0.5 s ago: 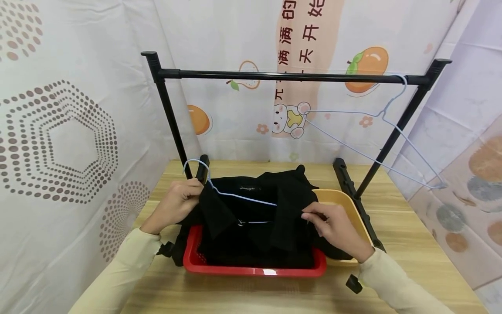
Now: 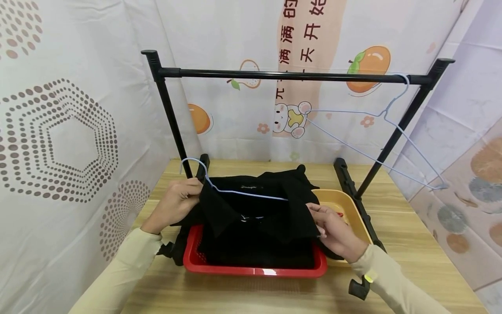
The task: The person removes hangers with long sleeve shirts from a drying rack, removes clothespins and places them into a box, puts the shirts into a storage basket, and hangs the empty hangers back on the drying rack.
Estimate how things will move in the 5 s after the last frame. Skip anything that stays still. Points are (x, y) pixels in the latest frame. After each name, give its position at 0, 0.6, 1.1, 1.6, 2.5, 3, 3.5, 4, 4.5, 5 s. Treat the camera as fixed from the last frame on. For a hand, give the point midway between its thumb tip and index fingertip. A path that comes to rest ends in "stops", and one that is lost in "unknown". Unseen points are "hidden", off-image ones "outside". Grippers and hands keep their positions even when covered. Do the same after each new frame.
light blue wire hanger: (227, 192) (229, 193) (233, 189) (231, 190) (233, 192) (233, 193) (233, 194) (232, 194) (243, 187) (263, 179)
left hand: (195, 199) (200, 201) (205, 198) (198, 200) (202, 199) (201, 200) (201, 201) (206, 199) (204, 202) (199, 204)
right hand: (304, 214) (303, 222) (300, 216) (302, 201) (287, 222) (290, 212) (287, 211) (296, 209) (312, 206) (332, 203)

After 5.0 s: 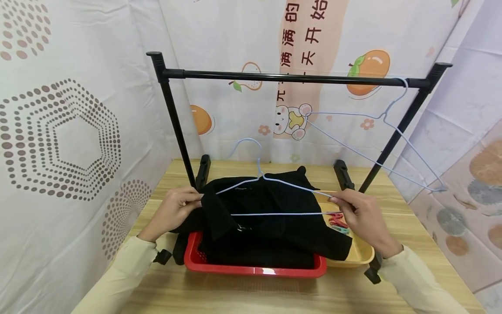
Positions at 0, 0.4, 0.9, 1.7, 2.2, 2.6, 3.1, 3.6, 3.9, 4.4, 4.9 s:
light blue wire hanger: (264, 180) (269, 178) (270, 177) (303, 160) (327, 149) (344, 144) (365, 136) (382, 122) (383, 118) (373, 119) (372, 119)
left hand: (201, 203) (200, 204) (197, 204) (192, 213) (190, 212) (188, 222) stops
right hand: (332, 203) (340, 203) (345, 200) (373, 197) (395, 195) (412, 194) (437, 194) (451, 185) (447, 178) (437, 176) (432, 178)

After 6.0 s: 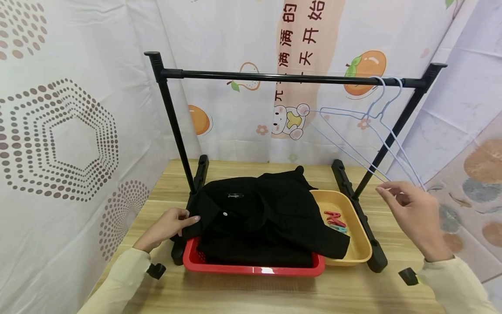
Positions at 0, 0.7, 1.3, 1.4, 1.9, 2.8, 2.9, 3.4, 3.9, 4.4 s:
left hand: (187, 223) (187, 223) (187, 223) (187, 223) (189, 218) (187, 205) (193, 198) (212, 225) (203, 221) (208, 183)
right hand: (382, 190) (343, 210) (324, 221) (322, 223) (321, 224) (315, 211) (311, 208) (283, 231) (289, 224) (305, 188)

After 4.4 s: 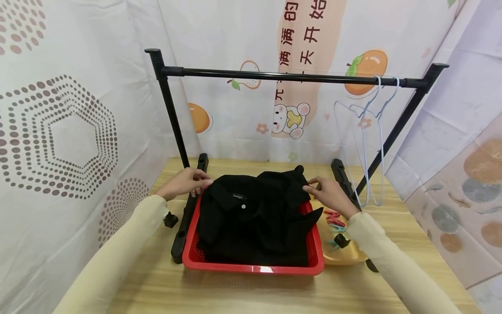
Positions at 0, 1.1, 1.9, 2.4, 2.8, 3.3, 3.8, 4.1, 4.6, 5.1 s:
left hand: (207, 182) (210, 183) (212, 216) (226, 183) (225, 186) (215, 185) (187, 233) (195, 239) (214, 197) unknown
right hand: (304, 187) (298, 180) (290, 224) (305, 197) (308, 201) (307, 183) (303, 234) (297, 238) (290, 220) unknown

